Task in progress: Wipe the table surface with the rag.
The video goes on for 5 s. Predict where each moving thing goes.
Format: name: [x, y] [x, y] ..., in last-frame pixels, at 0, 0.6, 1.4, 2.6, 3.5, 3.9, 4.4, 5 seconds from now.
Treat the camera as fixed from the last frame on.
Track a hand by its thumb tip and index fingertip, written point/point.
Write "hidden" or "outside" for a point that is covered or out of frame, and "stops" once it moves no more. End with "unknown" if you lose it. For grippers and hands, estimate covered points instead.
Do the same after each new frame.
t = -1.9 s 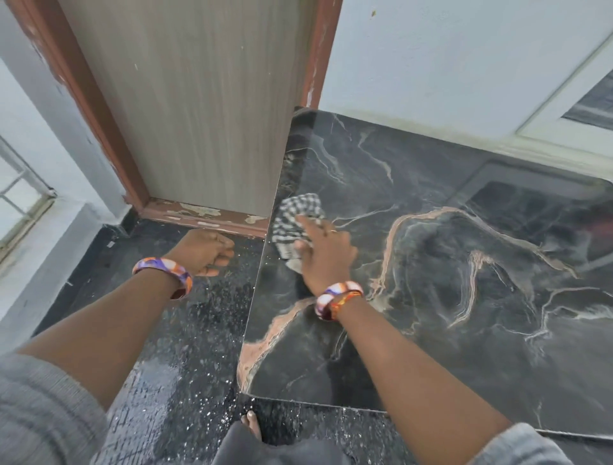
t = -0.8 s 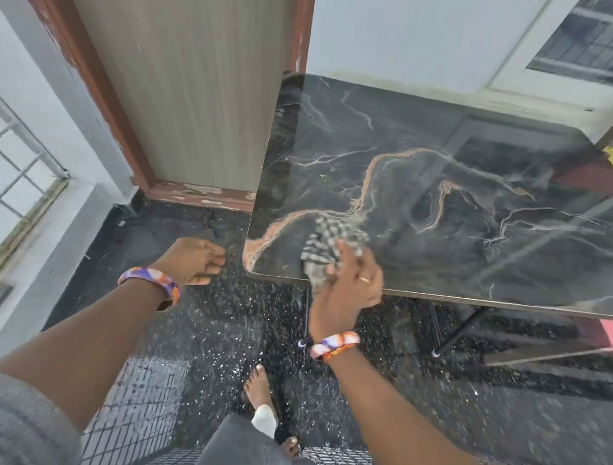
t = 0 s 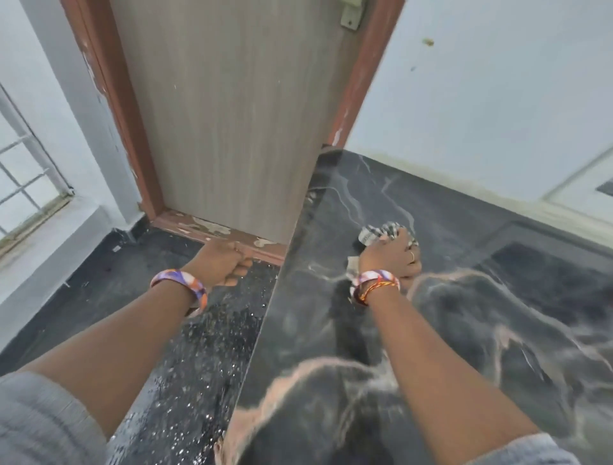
black and white checkered rag: [375, 240] [323, 150] [225, 389] outside outside outside outside outside
left hand: [243, 252]/[251, 257] [265, 223]/[273, 222] [211, 327]/[216, 332] [610, 418]/[609, 418] outside outside [602, 259]/[595, 259] outside
right hand: [387, 242]/[402, 230] [321, 156]/[330, 140] [223, 405]/[219, 372] outside outside outside outside outside

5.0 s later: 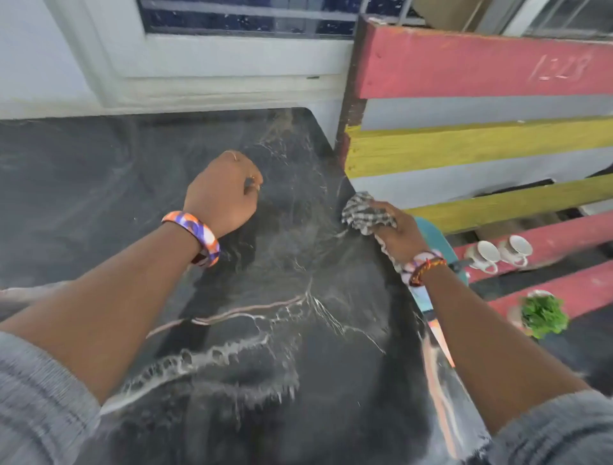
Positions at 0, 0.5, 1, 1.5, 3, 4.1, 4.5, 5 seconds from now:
black and white checkered rag: [366, 214] [470, 410] [435, 341] outside outside outside outside outside
left hand: [249, 183]/[258, 181] [336, 323]/[342, 316] [206, 379]/[223, 362] outside unknown
right hand: [371, 233]/[360, 207] [482, 426]/[465, 399] [446, 364]/[447, 320] outside outside outside outside outside

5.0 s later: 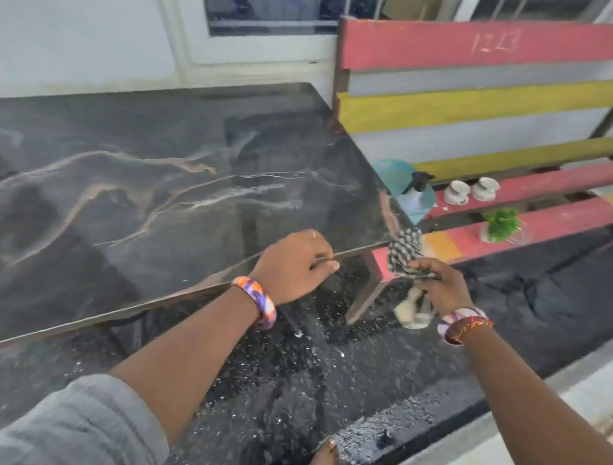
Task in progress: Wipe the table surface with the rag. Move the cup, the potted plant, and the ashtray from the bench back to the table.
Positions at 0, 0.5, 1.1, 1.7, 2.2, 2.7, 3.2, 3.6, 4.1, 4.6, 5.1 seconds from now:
black and white checkered rag: [408, 264] [461, 270] [459, 162] [438, 107] [435, 129] [426, 151] [402, 158] [394, 177] [386, 186] [399, 188] [399, 188]
left hand: [337, 261]/[330, 261] [464, 245]/[438, 248] [488, 132]/[464, 134] [447, 83]/[452, 75] [431, 105]/[423, 106] [430, 139]/[413, 138] [396, 138]/[377, 151] [397, 182]/[371, 162] [390, 199]/[387, 204] [442, 138]/[435, 140] [481, 188]/[464, 181]
right hand: [418, 290]/[406, 270] [499, 240]/[445, 238] [508, 135]/[465, 150] [446, 100]/[436, 115] [450, 111]/[445, 123] [436, 138]/[428, 138] [410, 141]/[412, 142] [411, 167]/[397, 164] [410, 184]/[403, 190] [452, 144]/[441, 144] [487, 191]/[476, 177]

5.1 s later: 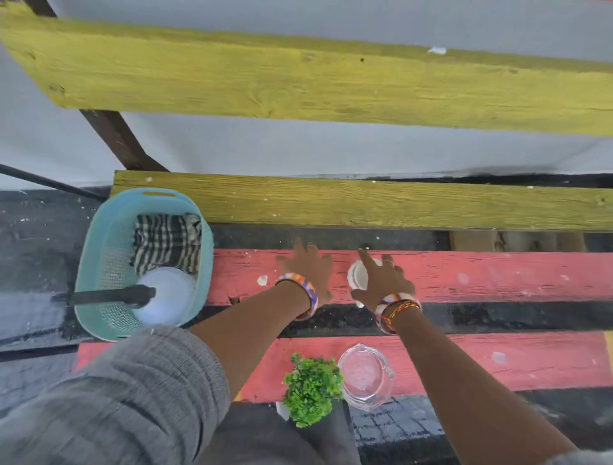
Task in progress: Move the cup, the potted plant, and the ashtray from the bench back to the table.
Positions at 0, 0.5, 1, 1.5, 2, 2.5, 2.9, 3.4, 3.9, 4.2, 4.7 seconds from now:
white ceramic cup: [298, 281] [290, 287] outside hidden hidden hidden outside outside outside stops
white ceramic cup: [360, 276] [341, 279] [17, 352] outside outside hidden outside outside outside stops
left hand: [329, 292]/[323, 256] [279, 303]/[293, 271] outside unknown
right hand: [353, 291]/[360, 248] [340, 287]/[340, 257] outside/[23, 294] unknown

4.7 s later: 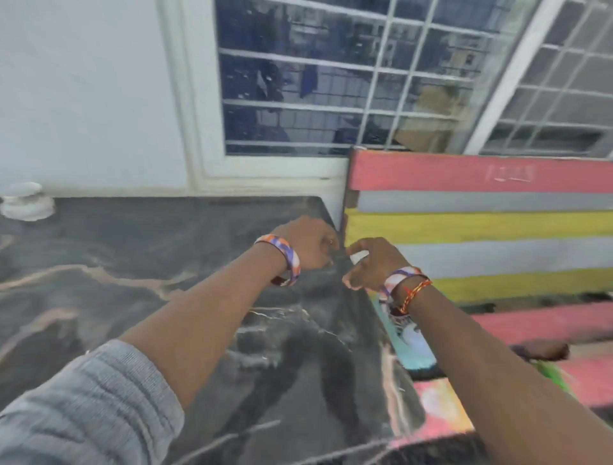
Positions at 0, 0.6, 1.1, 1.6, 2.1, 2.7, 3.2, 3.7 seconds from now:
small green potted plant: [552, 375] [552, 375] [552, 375] [537, 392] [519, 368] [440, 306] [266, 202] [239, 189]
clear glass ashtray: [560, 395] [560, 395] [560, 395] [554, 393] [570, 354] [493, 310] [350, 234] [292, 213]
left hand: [329, 258]/[337, 248] [508, 291]/[511, 281] [529, 383]/[517, 345] [532, 396]/[504, 369] [524, 381]/[494, 360] [451, 341]/[428, 307] [282, 229]/[264, 217] [248, 210]/[235, 202]
right hand: [345, 284]/[344, 259] [515, 305]/[514, 299] [592, 383]/[598, 386] [576, 403]/[573, 409] [609, 377]/[593, 358] [546, 324]/[533, 296] [373, 233]/[371, 225] [307, 209]/[307, 207]

